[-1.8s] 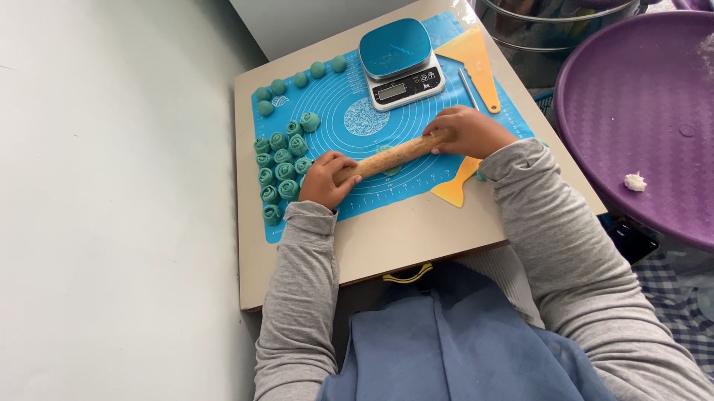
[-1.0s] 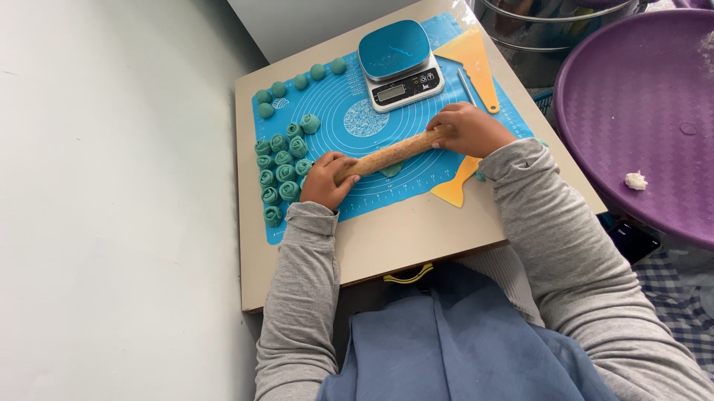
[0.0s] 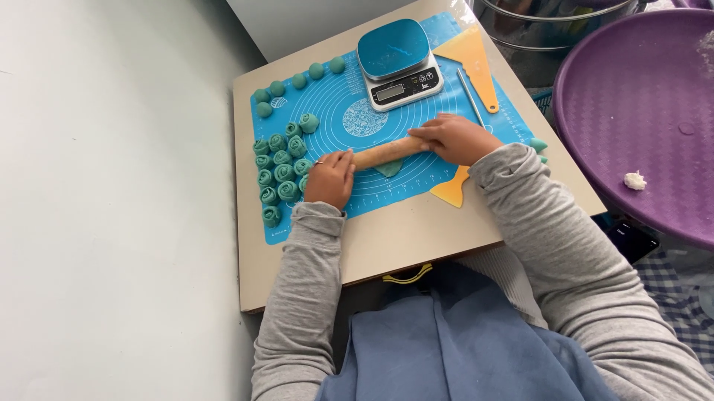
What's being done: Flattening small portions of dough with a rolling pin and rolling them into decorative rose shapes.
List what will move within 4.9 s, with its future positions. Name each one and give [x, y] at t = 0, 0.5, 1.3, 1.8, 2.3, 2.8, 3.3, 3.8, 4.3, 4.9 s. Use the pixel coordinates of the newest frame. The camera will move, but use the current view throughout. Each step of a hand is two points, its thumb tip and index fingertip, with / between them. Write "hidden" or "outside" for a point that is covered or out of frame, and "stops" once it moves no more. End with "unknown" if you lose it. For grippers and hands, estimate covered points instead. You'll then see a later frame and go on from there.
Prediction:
left hand: [352, 166]/[353, 151] [386, 145]/[361, 143] [366, 140]/[341, 146] [366, 149]/[346, 155] [366, 145]/[346, 151] [373, 146]/[354, 148] [364, 157]/[368, 151] [369, 160]/[370, 152] [355, 143]/[353, 144] [351, 155]/[356, 143]
right hand: [421, 145]/[411, 132] [412, 149]/[408, 136] [415, 135]/[414, 117] [416, 139]/[415, 125] [415, 135]/[412, 124] [424, 138]/[418, 128] [421, 131]/[417, 129] [426, 134]/[418, 126] [422, 119]/[414, 115] [420, 119]/[416, 116]

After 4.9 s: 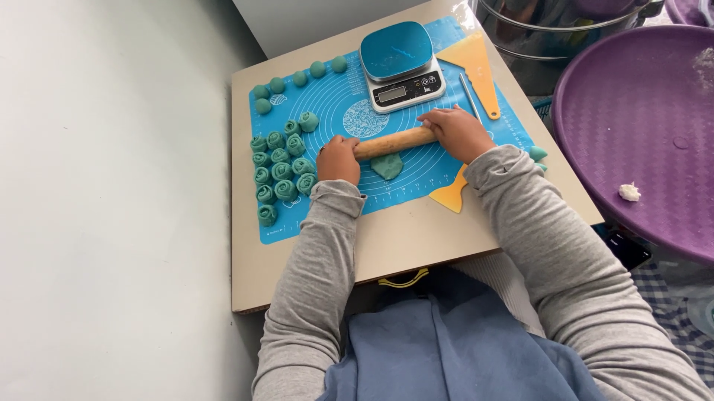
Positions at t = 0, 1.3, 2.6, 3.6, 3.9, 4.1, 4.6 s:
wooden rolling pin: [387, 145] [394, 156] [389, 159] [391, 155] stops
left hand: [352, 156]/[358, 144] [362, 156]/[364, 160] [415, 171]/[404, 149] [417, 167]/[402, 146] [416, 170]/[400, 144] [414, 167]/[393, 136] [411, 174]/[396, 140]
right hand: [424, 122]/[420, 120] [432, 141]/[427, 136] [431, 131]/[431, 123] [448, 107]/[448, 109] stops

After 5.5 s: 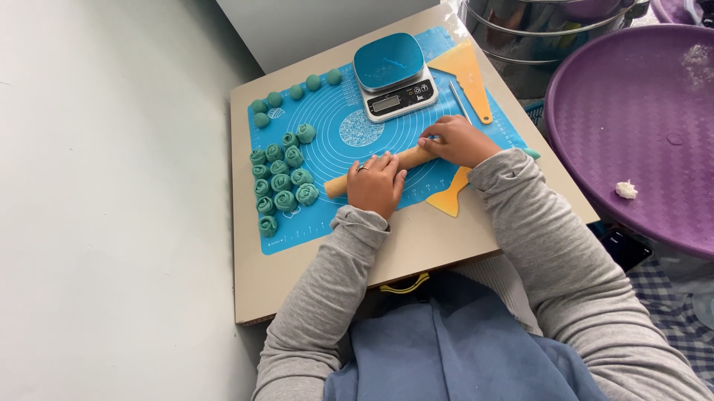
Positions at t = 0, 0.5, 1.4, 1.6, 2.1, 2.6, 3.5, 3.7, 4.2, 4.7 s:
left hand: [405, 172]/[398, 157] [409, 175]/[391, 157] [414, 178]/[392, 159] [414, 176]/[393, 159] [411, 174]/[395, 162] [411, 175]/[394, 161] [404, 180]/[386, 148] [404, 178]/[386, 151] [404, 184]/[383, 149] [407, 178]/[390, 161]

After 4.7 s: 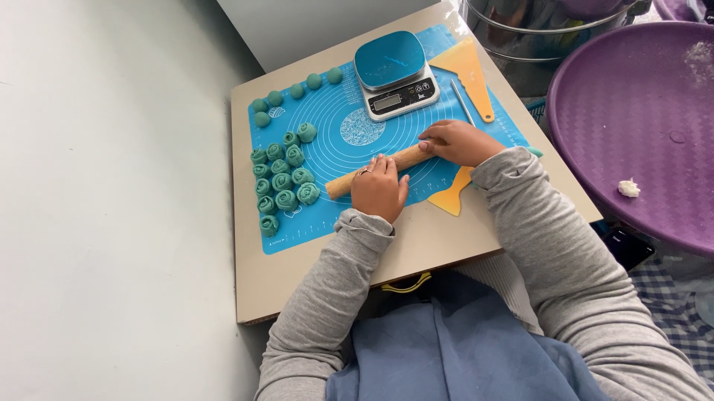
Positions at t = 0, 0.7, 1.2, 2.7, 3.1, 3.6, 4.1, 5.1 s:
wooden rolling pin: [387, 166] [386, 151] [382, 156] [382, 159] [382, 151] [390, 159] [392, 166] [385, 160]
left hand: [409, 177]/[392, 160] [369, 149]/[356, 145] [364, 168]/[348, 160] [383, 159]/[355, 166] [372, 153]/[354, 149] [370, 166]/[352, 166] [372, 178]/[341, 175] [361, 155]/[336, 151]
right hand: [419, 145]/[420, 137] [424, 138]/[419, 128] [418, 144]/[415, 140] [417, 132]/[441, 155] [411, 138]/[411, 129] [421, 134]/[420, 132] [421, 138]/[426, 142] [416, 143]/[410, 132]

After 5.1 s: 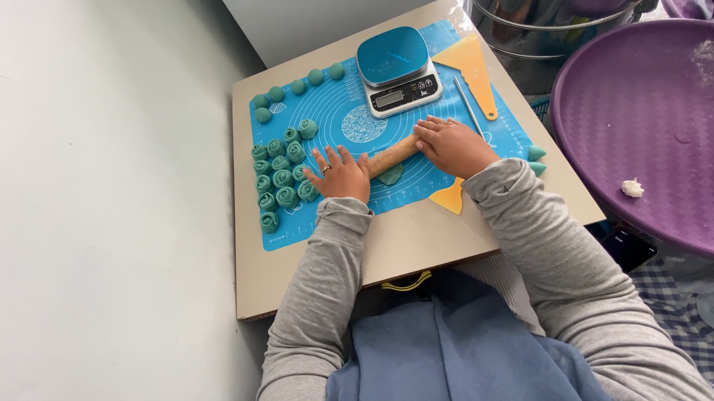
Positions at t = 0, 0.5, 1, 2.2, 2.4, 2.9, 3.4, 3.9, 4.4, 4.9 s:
left hand: [363, 154]/[338, 149] [361, 169]/[360, 173] [379, 164]/[357, 145] [368, 165]/[361, 144] [374, 166]/[364, 159] [368, 163]/[361, 171] [381, 165]/[358, 154] [380, 166]/[355, 150] [373, 163]/[361, 169] [377, 168]/[355, 154]
right hand: [419, 142]/[412, 131] [418, 141]/[423, 144] [412, 145]/[412, 127] [415, 142]/[412, 129] [418, 144]/[420, 142] [418, 147]/[421, 145] [414, 146]/[414, 135] [410, 150]/[415, 130] [418, 146]/[422, 142] [414, 149]/[409, 128]

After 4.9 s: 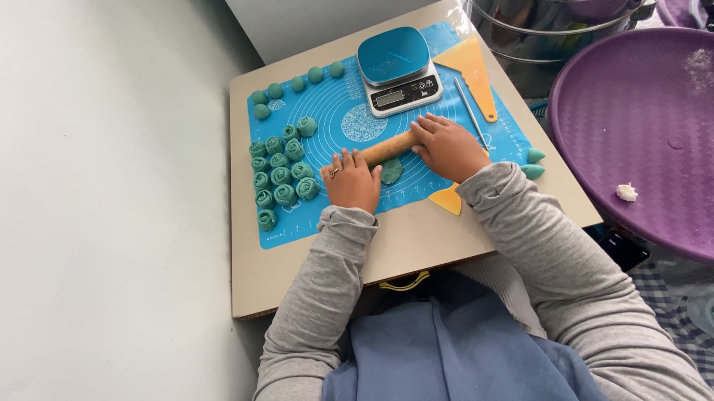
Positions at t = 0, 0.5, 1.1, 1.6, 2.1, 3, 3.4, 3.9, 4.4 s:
wooden rolling pin: [382, 151] [383, 158] [384, 157] [385, 155] [393, 135] [393, 127] stops
left hand: [377, 166]/[355, 153] [379, 164]/[360, 158] [376, 168]/[359, 155] [362, 161]/[358, 152] [397, 175]/[368, 150] [385, 165]/[372, 153] [380, 165]/[372, 158] [378, 164]/[377, 154] [398, 166]/[405, 157]
right hand: [415, 148]/[410, 128] [417, 142]/[422, 143] [410, 143]/[417, 138] [421, 149]/[415, 136] [441, 135]/[426, 119] [431, 127]/[423, 113] [421, 136]/[415, 125] [410, 147]/[404, 137] [405, 168]/[394, 162]

